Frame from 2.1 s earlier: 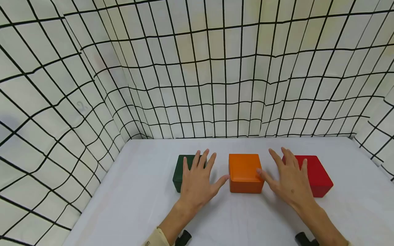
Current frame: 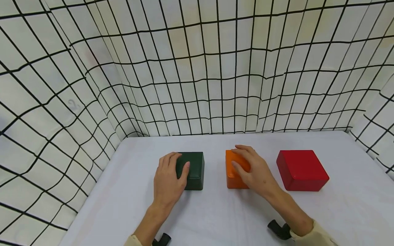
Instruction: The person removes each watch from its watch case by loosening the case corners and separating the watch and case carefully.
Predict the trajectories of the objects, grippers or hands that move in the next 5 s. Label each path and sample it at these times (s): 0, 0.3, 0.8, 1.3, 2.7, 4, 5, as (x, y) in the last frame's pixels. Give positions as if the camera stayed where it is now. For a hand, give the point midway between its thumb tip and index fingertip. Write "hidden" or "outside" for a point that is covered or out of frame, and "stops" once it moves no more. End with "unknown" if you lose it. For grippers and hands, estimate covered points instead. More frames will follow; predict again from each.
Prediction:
left hand: (178, 159) (175, 159) (171, 161) (169, 163) (173, 170) stops
right hand: (225, 157) (222, 156) (216, 156) (209, 158) (193, 160) (184, 168) (183, 166)

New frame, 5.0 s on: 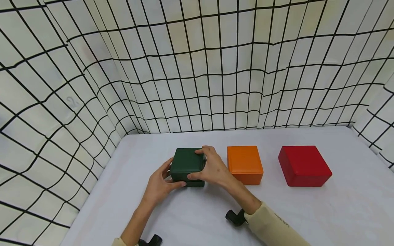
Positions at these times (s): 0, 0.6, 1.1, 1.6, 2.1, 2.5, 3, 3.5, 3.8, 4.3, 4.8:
right hand: (184, 163) (184, 159) (183, 156) (183, 154) (183, 151) (183, 150) (183, 148) (183, 145) (180, 144) (181, 140) (184, 136)

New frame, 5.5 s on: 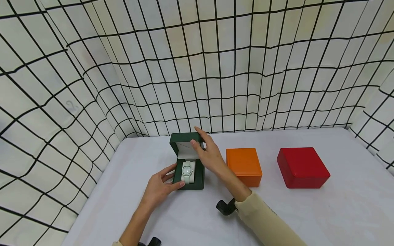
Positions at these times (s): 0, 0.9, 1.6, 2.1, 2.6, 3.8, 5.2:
white watch cushion: (189, 172) (189, 172) (189, 172) (189, 170) (188, 170) (188, 166) (188, 164)
left hand: (173, 172) (174, 173) (173, 173) (173, 173) (173, 173) (172, 173) (174, 161)
right hand: (186, 135) (189, 152) (179, 168) (178, 168) (177, 171) (177, 165) (176, 163)

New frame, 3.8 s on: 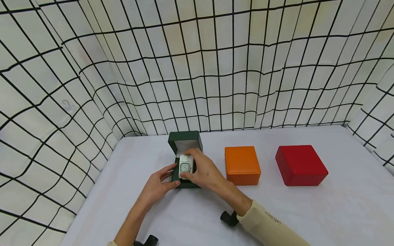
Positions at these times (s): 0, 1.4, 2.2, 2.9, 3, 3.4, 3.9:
left hand: (171, 172) (173, 160) (172, 161) (172, 163) stops

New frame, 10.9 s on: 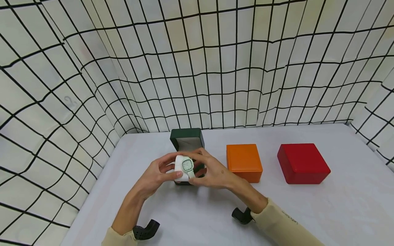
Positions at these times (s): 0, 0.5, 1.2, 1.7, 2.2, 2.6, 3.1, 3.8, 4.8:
pale green wristwatch: (188, 165) (191, 156) (196, 155) (195, 161) (194, 167) (192, 174) (189, 182) (188, 193) (188, 201)
white watch cushion: (183, 169) (182, 164) (181, 163) (181, 162) (180, 161) (181, 164) stops
left hand: (176, 163) (174, 159) (174, 158) (173, 157) (171, 155) (172, 157) stops
right hand: (177, 166) (181, 154) (187, 156) (186, 160) (185, 166) (182, 173) (180, 181) (178, 193) (178, 201)

